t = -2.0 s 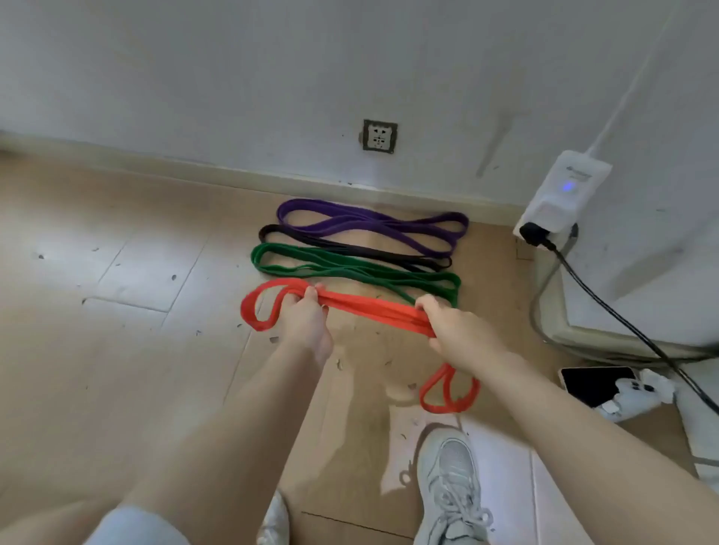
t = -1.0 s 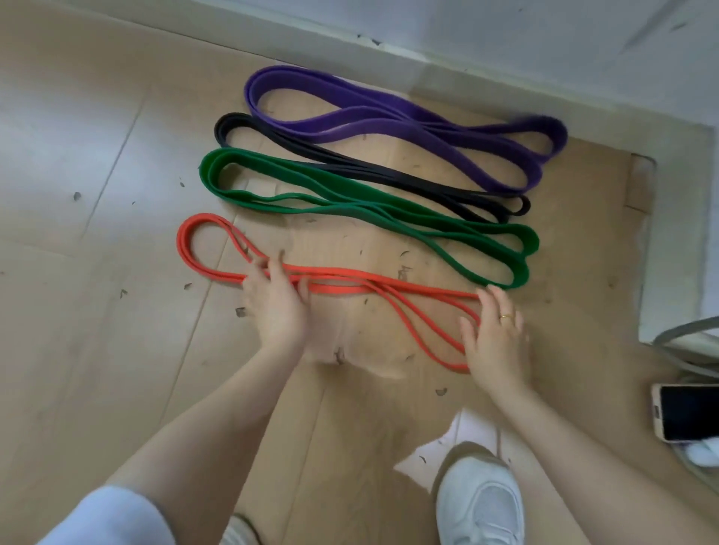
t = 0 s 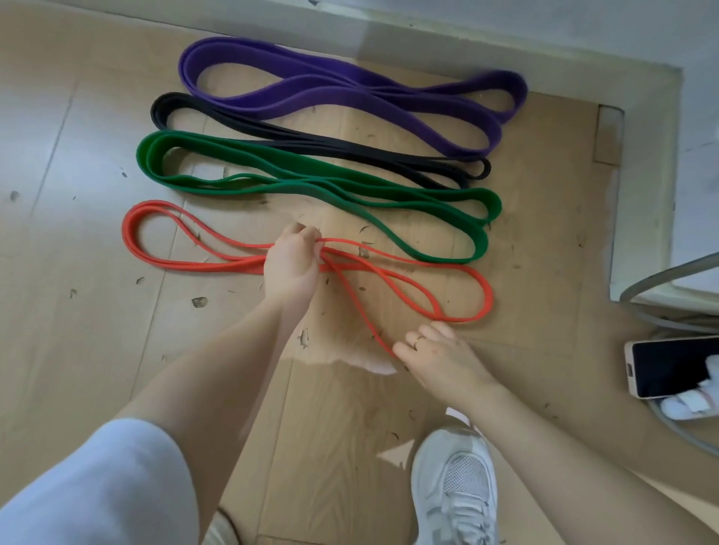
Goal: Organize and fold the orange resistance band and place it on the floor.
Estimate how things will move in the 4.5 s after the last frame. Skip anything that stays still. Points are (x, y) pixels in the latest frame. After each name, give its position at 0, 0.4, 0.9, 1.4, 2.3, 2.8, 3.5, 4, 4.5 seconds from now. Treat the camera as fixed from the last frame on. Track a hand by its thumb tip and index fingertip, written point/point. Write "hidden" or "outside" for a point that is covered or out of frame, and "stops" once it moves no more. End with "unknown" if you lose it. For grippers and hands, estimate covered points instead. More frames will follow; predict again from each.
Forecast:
orange resistance band: (324, 257) (319, 275) (323, 277) (328, 277) (305, 271) (307, 277) (315, 259) (273, 255) (284, 254)
left hand: (313, 238)/(314, 237) (303, 279)/(303, 258) (301, 320)/(310, 306) (321, 301)/(315, 292) (274, 234)/(272, 236) (262, 325)/(265, 267) (242, 239)/(232, 212) (129, 231)/(140, 220) (167, 240)/(137, 209)
right hand: (427, 378)/(414, 363) (428, 341)/(436, 327) (447, 345)/(443, 329) (451, 343)/(460, 344) (362, 275)/(366, 259) (343, 290)/(356, 257) (334, 270)/(331, 241) (276, 248)/(260, 227) (287, 253)/(272, 232)

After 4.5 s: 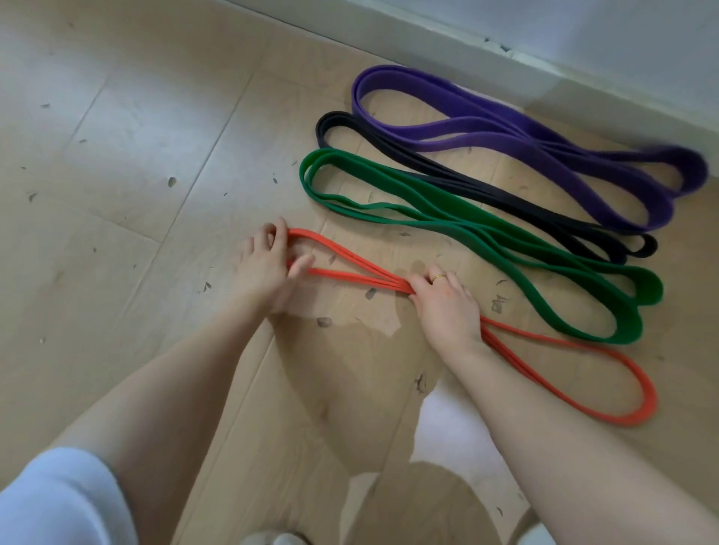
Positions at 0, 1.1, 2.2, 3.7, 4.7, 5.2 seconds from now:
orange resistance band: (421, 292) (437, 275) (450, 306) (453, 333) (443, 331) (443, 327)
left hand: (305, 252)/(280, 215) (342, 139)/(343, 124) (405, 319)/(426, 276) (403, 334)/(422, 317) (401, 332)/(415, 321) (408, 332)/(420, 320)
right hand: (419, 289)/(404, 264) (418, 107)/(421, 94) (471, 354)/(476, 325) (572, 471)/(578, 437) (596, 451)/(600, 450) (598, 442)/(606, 425)

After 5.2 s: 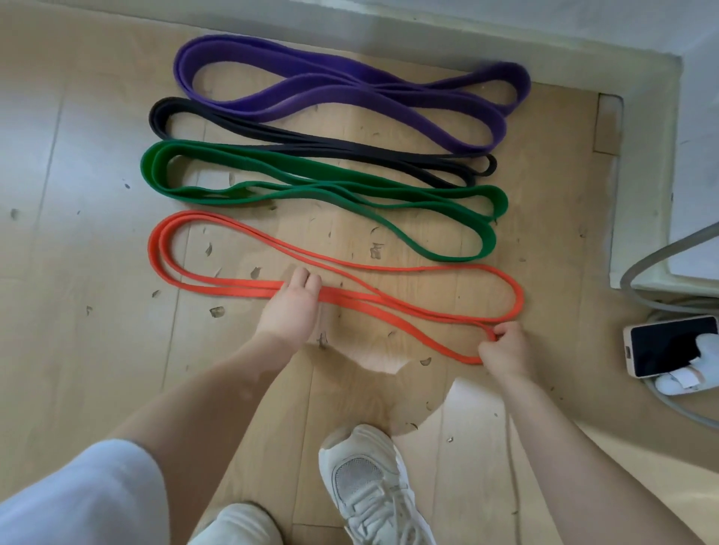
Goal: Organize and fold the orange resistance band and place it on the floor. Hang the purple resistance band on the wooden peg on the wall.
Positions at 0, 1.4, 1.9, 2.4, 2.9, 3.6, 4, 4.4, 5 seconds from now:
purple resistance band: (354, 88) (378, 78) outside hidden hidden hidden hidden hidden hidden
left hand: (301, 301)/(311, 287) (173, 12)/outside unknown
right hand: (486, 347)/(493, 331) outside unknown

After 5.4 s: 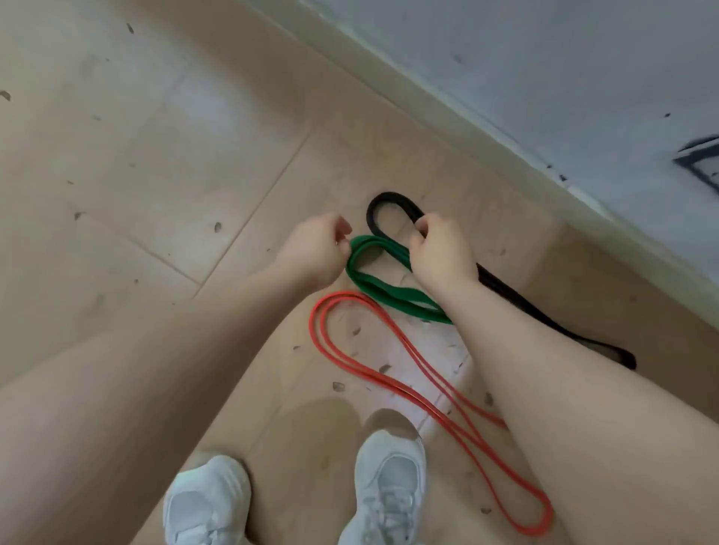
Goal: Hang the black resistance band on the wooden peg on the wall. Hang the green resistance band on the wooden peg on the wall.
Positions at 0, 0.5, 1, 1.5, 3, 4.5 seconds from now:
black resistance band: (497, 287) (435, 255) outside hidden hidden hidden
left hand: (339, 236)/(345, 226) (395, 212)/(386, 203) unknown
right hand: (416, 229)/(418, 219) (432, 202)/(439, 195) unknown

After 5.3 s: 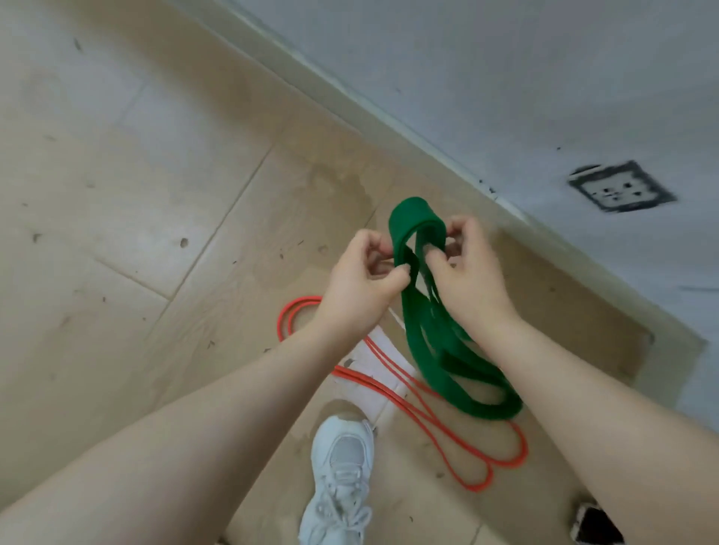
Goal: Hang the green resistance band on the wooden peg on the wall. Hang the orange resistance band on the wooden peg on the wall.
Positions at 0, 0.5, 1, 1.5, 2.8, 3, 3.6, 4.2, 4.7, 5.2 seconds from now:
orange resistance band: (399, 393) (399, 393) (399, 393) (399, 393) (399, 393) (399, 393) (399, 393) (399, 393) (345, 364) (359, 380)

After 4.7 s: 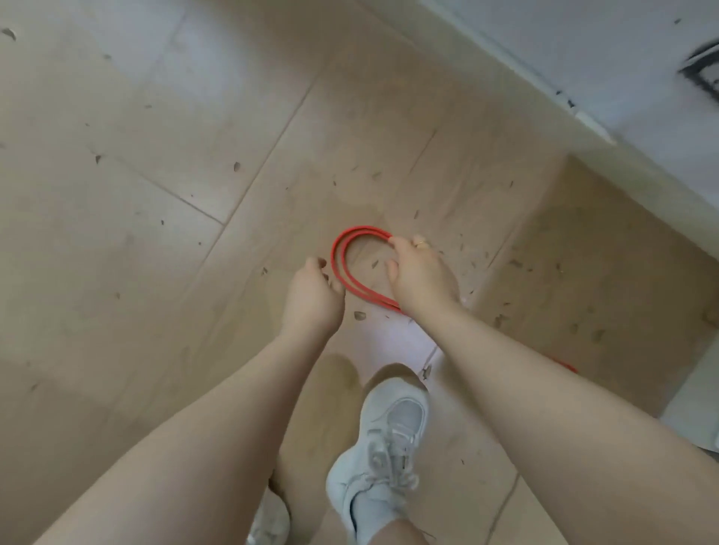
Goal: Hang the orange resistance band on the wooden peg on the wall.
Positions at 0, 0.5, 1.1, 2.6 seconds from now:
orange resistance band: (395, 303) (410, 320) hidden hidden
left hand: (332, 275)/(319, 261) (350, 265)/(346, 252) unknown

